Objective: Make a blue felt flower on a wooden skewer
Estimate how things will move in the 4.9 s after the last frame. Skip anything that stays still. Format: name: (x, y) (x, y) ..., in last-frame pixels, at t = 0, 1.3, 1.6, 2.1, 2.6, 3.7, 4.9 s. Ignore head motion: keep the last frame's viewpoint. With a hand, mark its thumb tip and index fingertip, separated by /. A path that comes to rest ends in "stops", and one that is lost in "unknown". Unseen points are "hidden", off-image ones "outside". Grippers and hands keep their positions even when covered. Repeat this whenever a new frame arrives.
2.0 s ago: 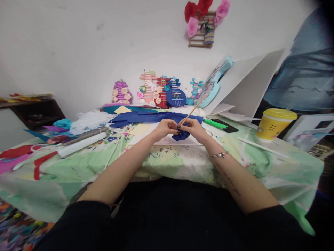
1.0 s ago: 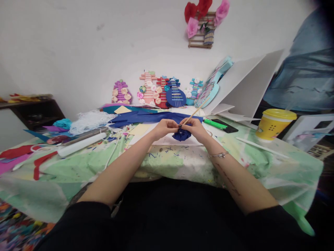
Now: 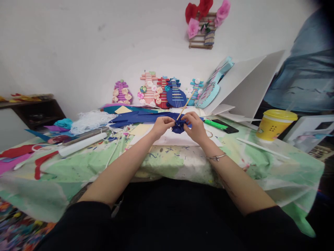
blue felt flower: (178, 128) (177, 127) (179, 128) (182, 135) (183, 135) (182, 137) (182, 140)
wooden skewer: (185, 107) (182, 108) (187, 106) (201, 116) (204, 122) (207, 133) (208, 136)
left hand: (178, 123)/(176, 123) (177, 122)/(175, 123) (177, 125)/(175, 124) (183, 132)/(180, 129) (183, 133)/(180, 128) (183, 135)/(181, 132) (185, 137)/(178, 131)
right hand: (187, 125)/(181, 121) (184, 124)/(180, 127) (193, 120)/(188, 118) (187, 132)/(182, 126) (183, 127)/(184, 125) (181, 128)/(183, 128) (180, 130)/(182, 129)

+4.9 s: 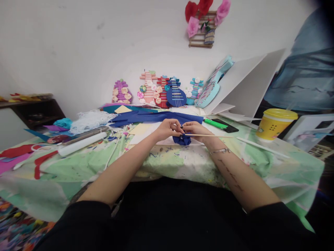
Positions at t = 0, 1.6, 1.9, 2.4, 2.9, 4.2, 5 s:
blue felt flower: (182, 139) (177, 132) (175, 128) (175, 129) (175, 129) (174, 130) (181, 134)
wooden skewer: (208, 135) (200, 123) (196, 115) (195, 115) (195, 115) (200, 115) (181, 111)
left hand: (185, 136)/(178, 130) (180, 130)/(173, 124) (178, 126)/(170, 121) (178, 127)/(170, 121) (179, 128)/(170, 121) (177, 130)/(170, 122) (182, 134)/(176, 125)

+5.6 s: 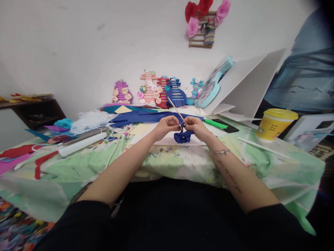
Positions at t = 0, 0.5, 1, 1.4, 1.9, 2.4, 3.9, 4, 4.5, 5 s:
blue felt flower: (183, 137) (181, 137) (180, 136) (179, 134) (181, 134) (178, 133) (170, 130) (170, 129) (173, 131) (174, 130)
wooden skewer: (177, 111) (176, 110) (176, 113) (177, 114) (178, 113) (179, 113) (183, 120) stops
left hand: (182, 129)/(178, 125) (182, 129)/(179, 125) (181, 127)/(178, 123) (181, 126)/(176, 121) (181, 131)/(179, 124) (179, 130)/(177, 124) (173, 119)/(172, 119) stops
right hand: (183, 128)/(184, 125) (181, 126)/(182, 125) (180, 126)/(184, 126) (179, 126)/(184, 125) (180, 125)/(184, 124) (181, 126)/(184, 124) (191, 121)/(187, 121) (191, 120)/(187, 121) (192, 118)/(190, 121) (192, 117)/(191, 119)

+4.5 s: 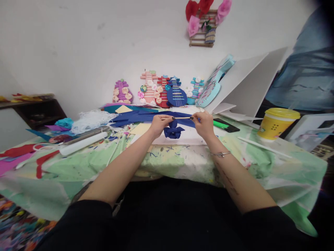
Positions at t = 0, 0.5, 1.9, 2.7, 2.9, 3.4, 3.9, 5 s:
blue felt flower: (173, 130) (174, 130) (176, 132) (179, 133) stops
left hand: (176, 118)/(174, 118) (176, 119)/(175, 117) (177, 124)/(176, 120) (181, 125)/(179, 122) (180, 124)/(179, 121) (180, 122)/(179, 121) (181, 122)/(179, 123) (180, 127)/(179, 124)
right hand: (193, 117)/(191, 120) (193, 117)/(191, 119) (187, 117)/(190, 123) (182, 121)/(185, 126) (182, 120)/(186, 126) (182, 120)/(186, 126) (183, 120)/(187, 128) (182, 124)/(184, 126)

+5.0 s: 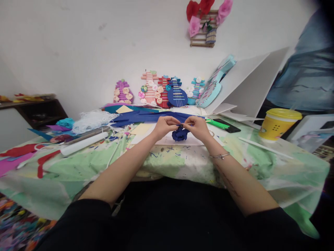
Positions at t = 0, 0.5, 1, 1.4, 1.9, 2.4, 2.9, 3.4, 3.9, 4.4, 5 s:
wooden skewer: (186, 124) (187, 126) (187, 124) (187, 123) (188, 123) (186, 123) (182, 116) (188, 120) (188, 119) (188, 117) (179, 115)
left hand: (181, 127)/(180, 124) (181, 127)/(178, 124) (180, 127)/(178, 124) (180, 122)/(177, 123) (181, 128)/(178, 127) (181, 132)/(180, 131) (180, 124)/(179, 124) (184, 130)/(182, 129) (183, 132)/(180, 129) (184, 134)/(181, 133) (179, 130)/(177, 127)
right hand: (182, 125)/(185, 126) (183, 126)/(184, 126) (183, 125)/(180, 126) (182, 126)/(180, 127) (180, 126)/(179, 129) (182, 127)/(181, 128) (189, 114)/(192, 112) (186, 117)/(187, 118) (185, 118)/(187, 118) (184, 118)/(186, 118) (177, 130)/(179, 120)

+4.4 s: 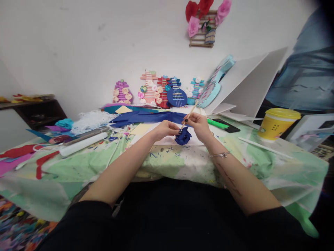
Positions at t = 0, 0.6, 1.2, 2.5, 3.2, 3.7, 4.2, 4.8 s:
blue felt flower: (183, 137) (180, 133) (180, 131) (179, 132) (178, 133) (179, 133) (179, 136) (179, 137)
wooden skewer: (188, 117) (178, 115) (178, 113) (180, 115) (180, 115) (183, 116) (185, 119) (186, 119)
left hand: (183, 134)/(181, 133) (178, 130)/(177, 127) (179, 129)/(175, 126) (180, 130)/(178, 127) (180, 131)/(178, 129) (181, 133)/(178, 131) stops
right hand: (184, 118)/(186, 118) (177, 130)/(178, 120) (179, 124)/(180, 124) (180, 126)/(182, 128) (179, 127)/(181, 128) (181, 120)/(181, 120) (179, 123)/(180, 124) (177, 127)/(178, 127)

